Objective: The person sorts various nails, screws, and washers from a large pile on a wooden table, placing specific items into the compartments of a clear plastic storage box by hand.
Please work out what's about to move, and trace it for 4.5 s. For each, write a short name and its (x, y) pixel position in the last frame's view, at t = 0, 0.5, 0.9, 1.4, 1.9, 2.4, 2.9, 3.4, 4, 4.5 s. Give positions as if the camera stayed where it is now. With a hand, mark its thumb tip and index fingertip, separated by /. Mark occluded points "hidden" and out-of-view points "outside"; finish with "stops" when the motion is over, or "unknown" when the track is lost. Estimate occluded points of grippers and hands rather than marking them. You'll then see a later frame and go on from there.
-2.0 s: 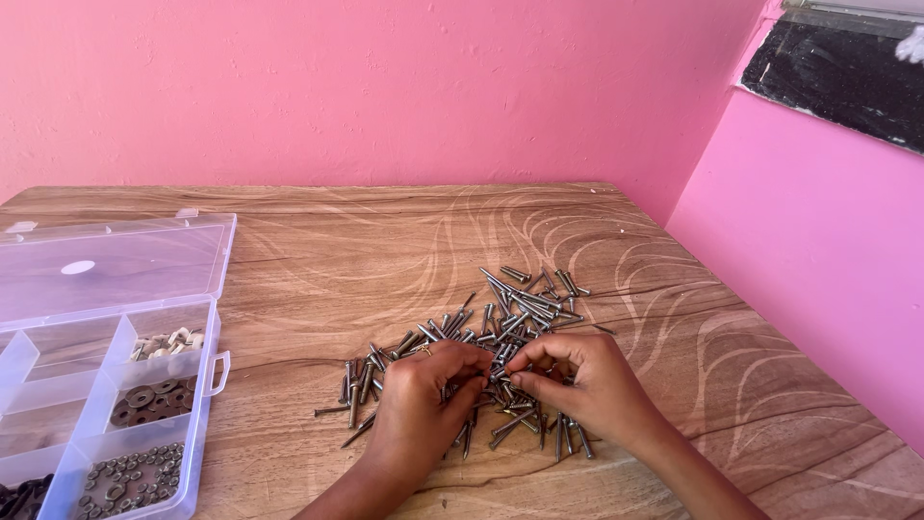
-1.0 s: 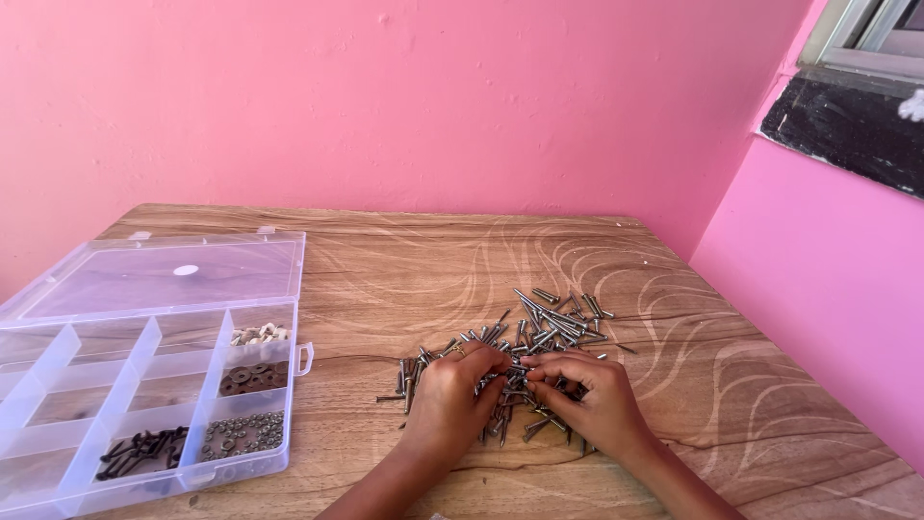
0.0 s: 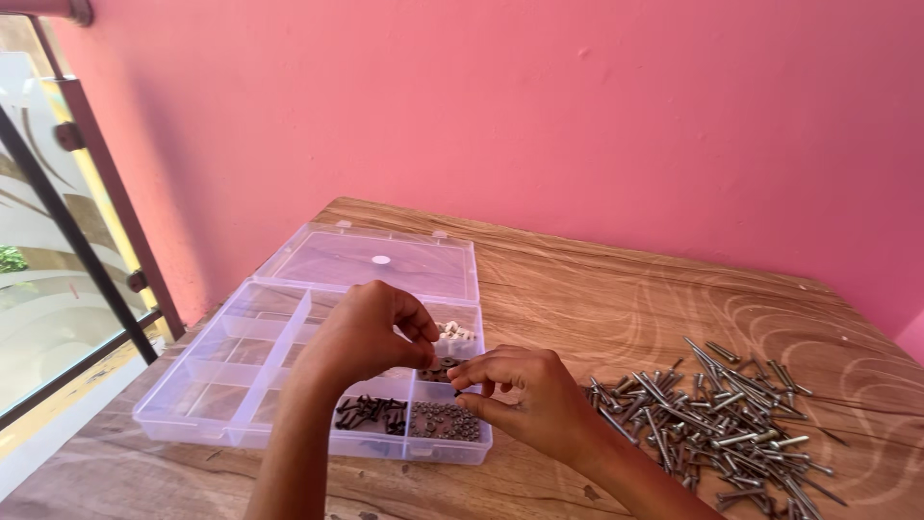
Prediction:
pile of metal screws and nails: (715, 422) (715, 422) (715, 422) (693, 420) (704, 417) (708, 419) (710, 416) (707, 418) stops
small black screw: (435, 354) (374, 401) hidden hidden hidden hidden hidden hidden hidden hidden
small black screw: (456, 390) (389, 402) hidden hidden hidden hidden hidden hidden hidden hidden
small black screw: hidden hidden hidden hidden hidden hidden (728, 459) (695, 412) stops
left hand: (426, 361)/(428, 342) (350, 414)/(368, 387) (454, 364)/(456, 351) (710, 504)/(703, 410) outside/(722, 408) (742, 515)/(724, 409) (729, 471)/(719, 437) (692, 414)/(693, 405) (691, 421)/(687, 406) (691, 425)/(691, 408)
right hand: (464, 405)/(457, 385) (401, 413)/(395, 398) (474, 398)/(464, 381) (717, 405)/(708, 389) (800, 460)/(790, 455) outside (775, 490)/(778, 488) (761, 418)/(749, 405) (821, 460)/(765, 429) (777, 466)/(722, 451)

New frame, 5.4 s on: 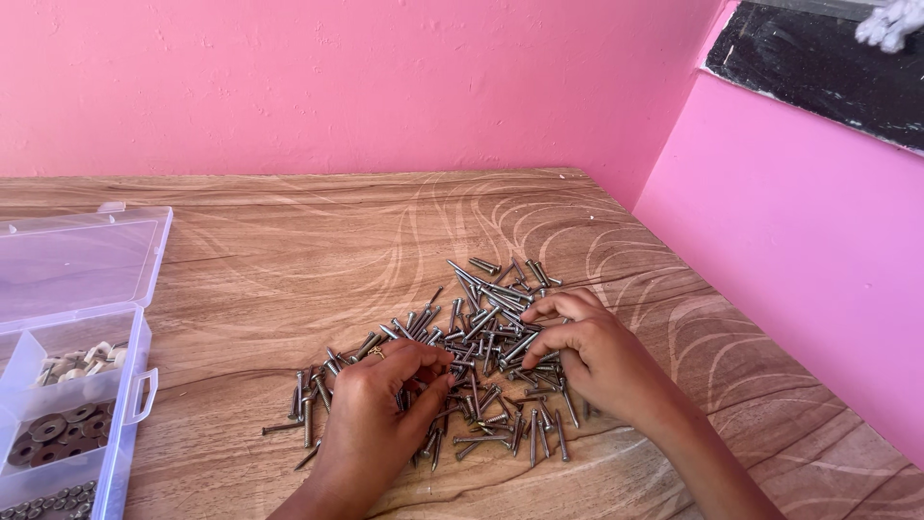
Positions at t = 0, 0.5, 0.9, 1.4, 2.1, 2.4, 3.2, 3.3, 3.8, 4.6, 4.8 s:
small black screw: (449, 368) (451, 373) (454, 373) (454, 374) (457, 380) (459, 388) (460, 390) (462, 392) (451, 393) outside outside
small black screw: hidden hidden hidden (512, 393) (502, 385) (488, 399) (474, 385) (473, 386) (466, 388) (94, 506) outside
left hand: (447, 381)/(446, 360) (449, 384)/(449, 366) (450, 385)/(449, 365) (452, 385)/(451, 358) (456, 392)/(449, 365) (463, 399)/(449, 379) (459, 400)/(470, 373) (461, 402)/(472, 373) (448, 405)/(453, 377) outside outside
right hand: (567, 358)/(529, 367) (552, 366)/(521, 373) (567, 340)/(554, 336) (523, 406)/(511, 389) (511, 393)/(503, 386) (499, 402)/(499, 397) (481, 392)/(477, 383) (481, 392)/(477, 384) (477, 393)/(471, 383) (99, 515)/(112, 495) outside

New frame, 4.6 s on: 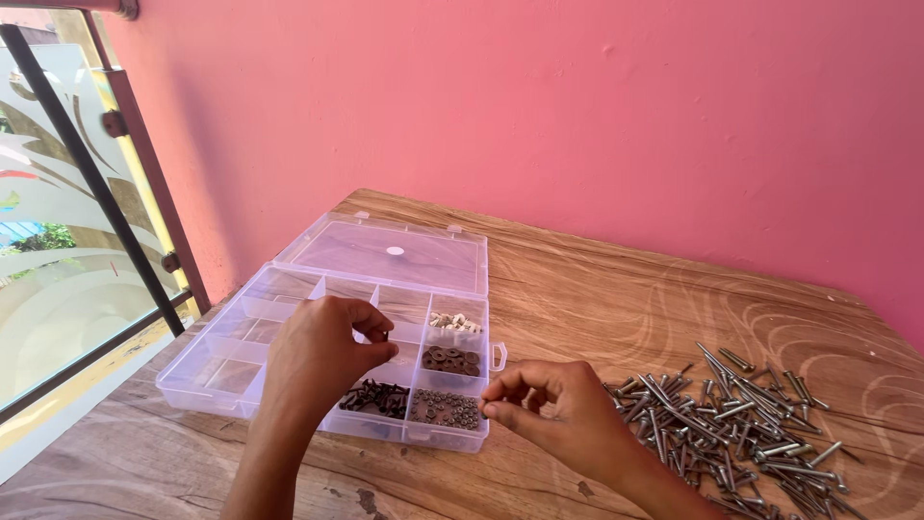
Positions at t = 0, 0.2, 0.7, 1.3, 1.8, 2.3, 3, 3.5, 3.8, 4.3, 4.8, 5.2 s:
pile of metal screws and nails: (725, 430) (725, 430) (725, 430) (725, 430) (725, 430) (702, 422) stops
small black screw: (388, 338) (375, 380) hidden hidden hidden hidden hidden hidden hidden hidden hidden hidden
small black screw: (484, 403) (426, 378) (390, 385) hidden hidden hidden hidden hidden hidden hidden hidden hidden
left hand: (388, 349)/(383, 331) (371, 385)/(368, 365) (357, 376)/(360, 367) (395, 358)/(407, 350) (606, 446)/(613, 415) (692, 459)/(668, 369) (700, 448)/(673, 398) (698, 450)/(669, 387) (693, 448)/(668, 385) (696, 448)/(670, 385) (689, 436)/(666, 385) (664, 405)/(662, 386)
right hand: (490, 408)/(488, 402) (426, 385)/(430, 377) (395, 391)/(395, 376) (431, 385)/(421, 370) (658, 435)/(643, 412) (763, 423)/(724, 409) (765, 445)/(712, 402) (740, 418)/(710, 380) (735, 430)/(698, 426) (729, 434)/(700, 433) (688, 415)/(688, 404) (687, 413)/(687, 399)

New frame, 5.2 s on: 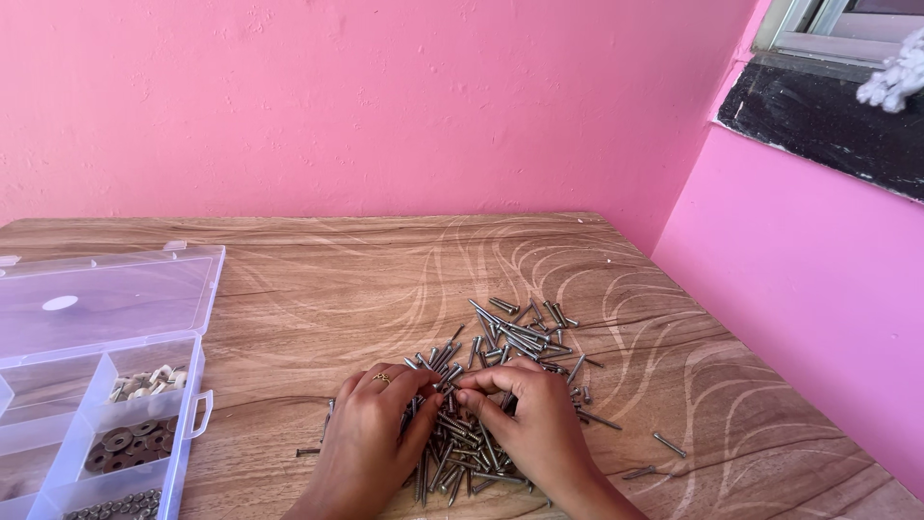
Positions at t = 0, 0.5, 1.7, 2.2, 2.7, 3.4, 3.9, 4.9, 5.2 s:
small black screw: (455, 387) (448, 396) (446, 402) (445, 400) (444, 401) (443, 398) (442, 393) (441, 406) (425, 417)
small black screw: hidden hidden hidden hidden (492, 390) (477, 381) (453, 401) (452, 408) (447, 414)
left hand: (436, 401)/(434, 378) (442, 405)/(443, 390) (440, 410)/(445, 391) (441, 409)/(443, 394) (438, 410)/(444, 390) (440, 409)/(440, 388) (437, 404)/(442, 387) (434, 417)/(437, 395) (420, 426)/(420, 411)
right hand: (462, 398)/(462, 382) (452, 411)/(455, 394) (535, 377)/(518, 374) (540, 373)/(514, 367) (499, 400)/(488, 384) (485, 395)/(482, 372) (458, 412)/(455, 387) (458, 417)/(453, 390) (457, 422)/(446, 402)

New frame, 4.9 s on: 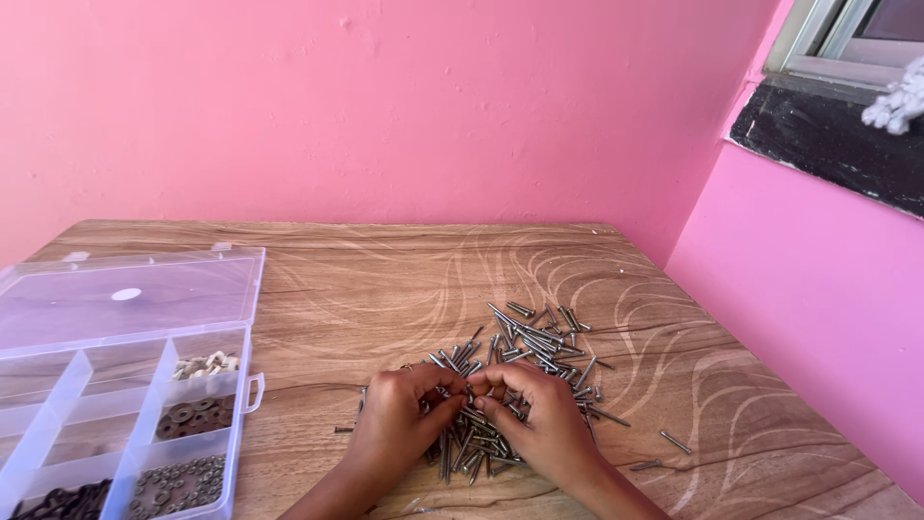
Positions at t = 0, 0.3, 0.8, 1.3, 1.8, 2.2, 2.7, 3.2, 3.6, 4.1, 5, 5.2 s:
small black screw: (463, 393) (449, 402) (105, 458) hidden hidden hidden hidden hidden hidden hidden hidden hidden
small black screw: (474, 394) (469, 401) (246, 464) (76, 480) hidden hidden hidden hidden hidden hidden hidden hidden
left hand: (457, 402)/(460, 383) (445, 409)/(444, 397) (96, 455)/(103, 439) (33, 499)/(36, 458) (37, 468)/(29, 440) (187, 397)/(163, 399) (420, 426)/(421, 409) (436, 395)/(450, 380) (445, 411)/(452, 398) (436, 397)/(443, 380) (422, 384)/(432, 361) (425, 384)/(434, 361)
right hand: (479, 403)/(475, 378) (478, 408)/(468, 389) (254, 479)/(243, 455) (86, 494)/(85, 471) (138, 458)/(143, 445) (272, 434)/(272, 424) (493, 358)/(489, 349) (504, 378)/(493, 371) (541, 363)/(527, 351) (479, 411)/(471, 403) (583, 359)/(549, 345) (563, 377)/(531, 367)

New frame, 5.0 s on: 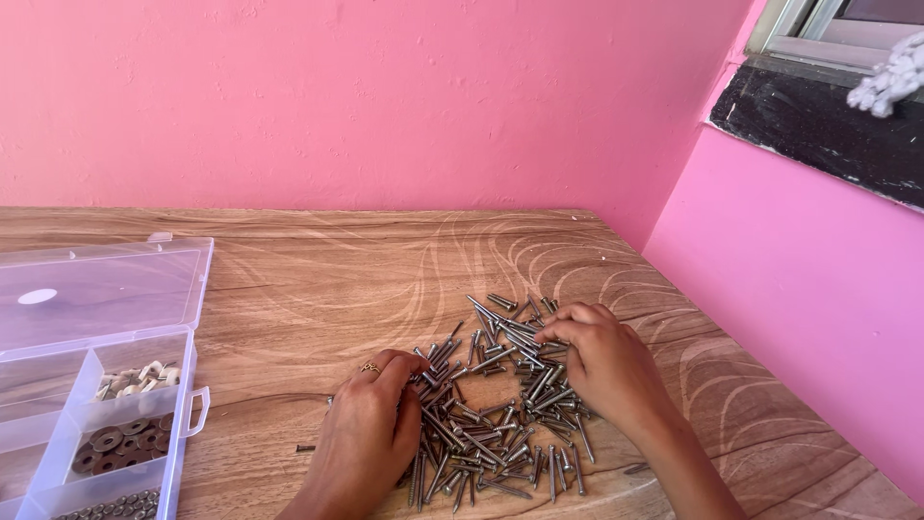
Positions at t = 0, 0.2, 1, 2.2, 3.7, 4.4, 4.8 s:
small black screw: hidden hidden hidden (443, 388) (402, 368) stops
long steel nail: hidden hidden hidden hidden (444, 436) (511, 405) (529, 417)
left hand: (410, 394)/(421, 366) (414, 394)/(423, 367) (419, 396)/(428, 366) (438, 406)/(438, 379) (406, 373)/(403, 366) stops
right hand: (583, 359)/(545, 344) (560, 378)/(526, 368) (526, 400)/(507, 401) (454, 392)/(454, 379) (469, 446)/(462, 418) (525, 447)/(528, 435) (511, 381)/(508, 377)

